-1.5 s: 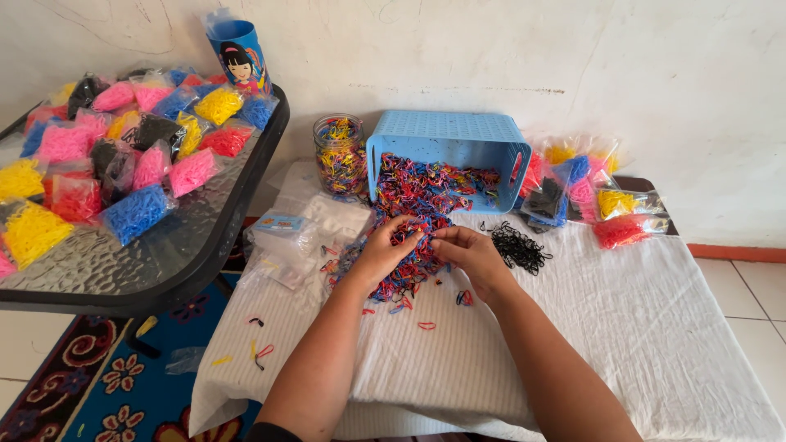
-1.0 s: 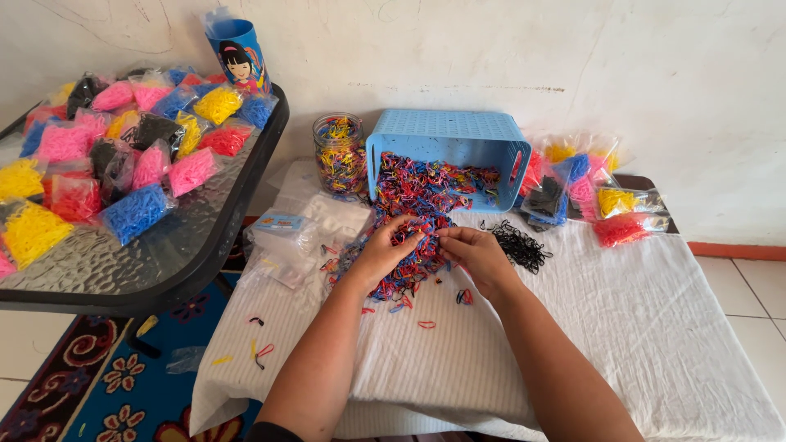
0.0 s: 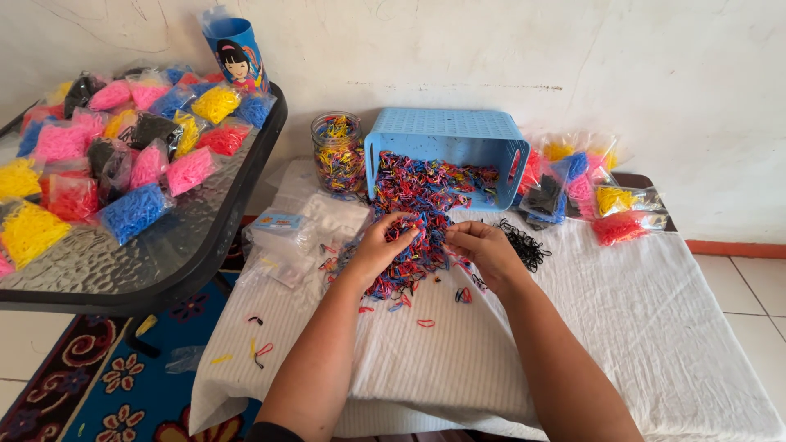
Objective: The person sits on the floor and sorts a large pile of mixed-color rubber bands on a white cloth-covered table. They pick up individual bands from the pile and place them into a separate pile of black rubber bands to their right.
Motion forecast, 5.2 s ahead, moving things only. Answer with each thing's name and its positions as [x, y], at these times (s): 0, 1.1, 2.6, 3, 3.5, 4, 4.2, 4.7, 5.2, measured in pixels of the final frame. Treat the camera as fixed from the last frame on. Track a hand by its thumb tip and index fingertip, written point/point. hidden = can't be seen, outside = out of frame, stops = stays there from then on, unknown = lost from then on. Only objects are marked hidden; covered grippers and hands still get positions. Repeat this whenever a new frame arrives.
black rubber band: hidden hidden [436, 237] [432, 238] [489, 232] hidden hidden hidden hidden
left hand: [416, 232]/[415, 216] [424, 244]/[427, 215] [428, 256]/[425, 233] [420, 231]/[422, 226] [405, 227]/[417, 221] [406, 226]/[416, 223] [402, 224]/[413, 221] [410, 228]/[419, 221] [418, 237]/[418, 228]
right hand: [444, 237]/[446, 232] [456, 232]/[455, 223] [447, 242]/[440, 236] [439, 245]/[435, 238] [493, 232]/[497, 231] [436, 261]/[433, 256] [401, 285]/[401, 262] [428, 255]/[422, 243] [431, 244]/[423, 229]

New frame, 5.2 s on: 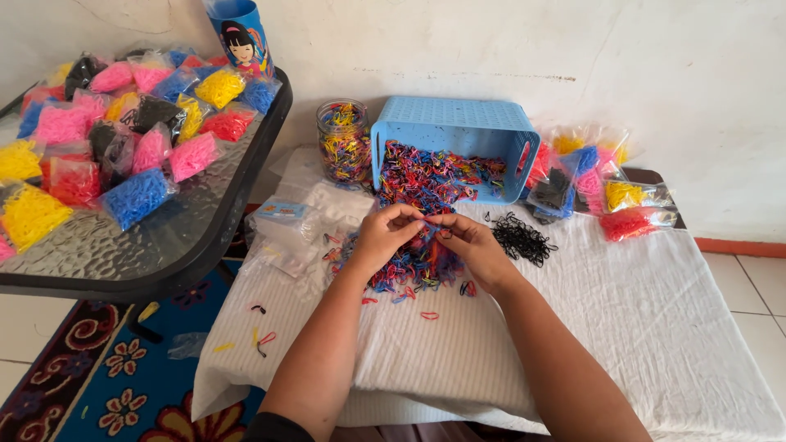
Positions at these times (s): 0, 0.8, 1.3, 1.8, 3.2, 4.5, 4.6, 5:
black rubber band: hidden hidden hidden [432, 221] [434, 229] [474, 211] [496, 211] hidden
right hand: [436, 237]/[428, 221] [449, 234]/[441, 221] [440, 228]/[436, 218] [442, 231]/[438, 221] [437, 231]/[432, 223] [472, 217]/[471, 206] [498, 213]/[495, 205] [461, 239]/[462, 231]

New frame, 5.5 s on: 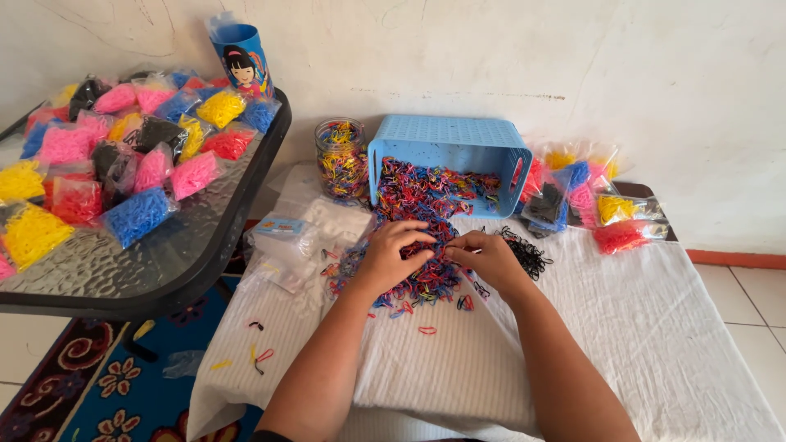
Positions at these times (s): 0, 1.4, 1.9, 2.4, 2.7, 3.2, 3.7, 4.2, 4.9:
black rubber band: hidden [440, 248] [435, 246] [433, 246] [453, 240] [490, 244] hidden hidden hidden
left hand: [429, 250]/[434, 241] [413, 245]/[424, 230] [427, 245]/[426, 246] [428, 245]/[427, 245] [448, 268]/[440, 250] [429, 262]/[432, 255] [418, 249]/[426, 236] [436, 264]/[436, 261] [430, 259]/[432, 255]
right hand: [447, 253]/[447, 249] [444, 251]/[443, 247] [444, 249]/[439, 242] [441, 252]/[434, 241] [460, 243]/[456, 238] [496, 248]/[495, 238] [454, 275]/[449, 266] [453, 263]/[448, 260] [445, 262]/[443, 258]

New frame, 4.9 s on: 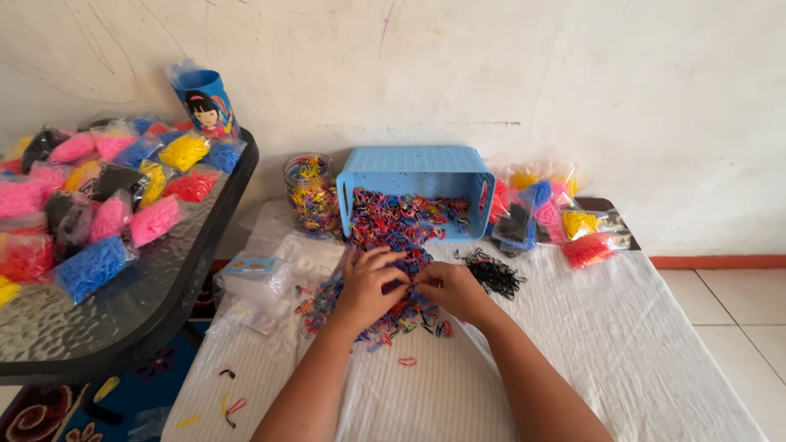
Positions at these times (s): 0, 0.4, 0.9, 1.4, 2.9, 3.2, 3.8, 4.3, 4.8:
left hand: [404, 288]/[405, 284] [405, 283]/[402, 282] [391, 273]/[397, 271] [396, 288]/[402, 291] [399, 283]/[399, 283] [397, 281]/[396, 280] [406, 306]/[405, 299] [401, 283]/[401, 282] [402, 280]/[399, 281]
right hand: [419, 289]/[416, 286] [422, 281]/[419, 276] [429, 293]/[425, 288] [425, 289]/[426, 285] [425, 280]/[425, 282] [468, 272]/[472, 276] [417, 296]/[425, 289] [420, 281]/[423, 279] [409, 285]/[409, 281]

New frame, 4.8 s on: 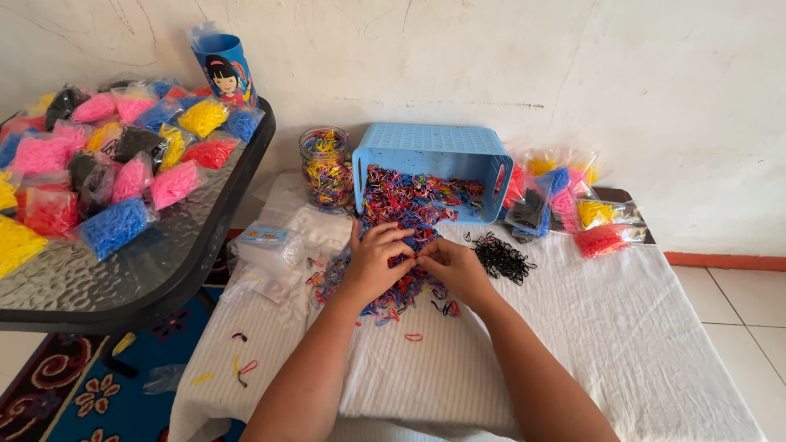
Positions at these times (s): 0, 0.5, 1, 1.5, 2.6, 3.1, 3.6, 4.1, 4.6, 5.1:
left hand: [414, 259]/[411, 259] [422, 268]/[419, 264] [421, 269]/[419, 268] [418, 258]/[413, 260] [416, 259]/[413, 256] [396, 245]/[396, 243] [402, 255]/[404, 243] stops
right hand: [421, 264]/[421, 260] [453, 246]/[451, 241] [440, 252]/[439, 248] [425, 268]/[417, 248] [420, 261]/[420, 257] [478, 246]/[480, 237] [429, 260]/[429, 256] [420, 259]/[420, 252] [410, 266]/[415, 256] [432, 252]/[432, 244]

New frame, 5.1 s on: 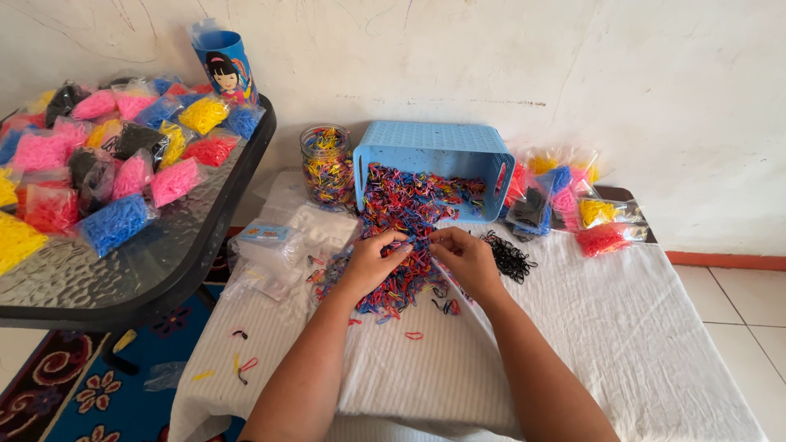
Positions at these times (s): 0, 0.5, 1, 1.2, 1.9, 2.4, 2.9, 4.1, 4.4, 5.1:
black rubber band: hidden [419, 248] [421, 244] [420, 248] [437, 240] [488, 238] [490, 239] hidden hidden hidden
left hand: [406, 250]/[409, 240] [413, 252]/[415, 241] [407, 250]/[411, 238] [417, 254]/[417, 243] [404, 251]/[412, 244] [399, 246]/[408, 238] [400, 244]/[406, 229] [391, 240]/[398, 230] [372, 235]/[390, 219] [381, 225]/[391, 219]
right hand: [433, 251]/[432, 242] [425, 251]/[423, 244] [429, 249]/[427, 242] [425, 248]/[422, 244] [444, 242]/[440, 239] [490, 237]/[492, 234] [493, 238]/[492, 233] [472, 242]/[468, 235] [379, 302]/[376, 271] [421, 242]/[418, 238]

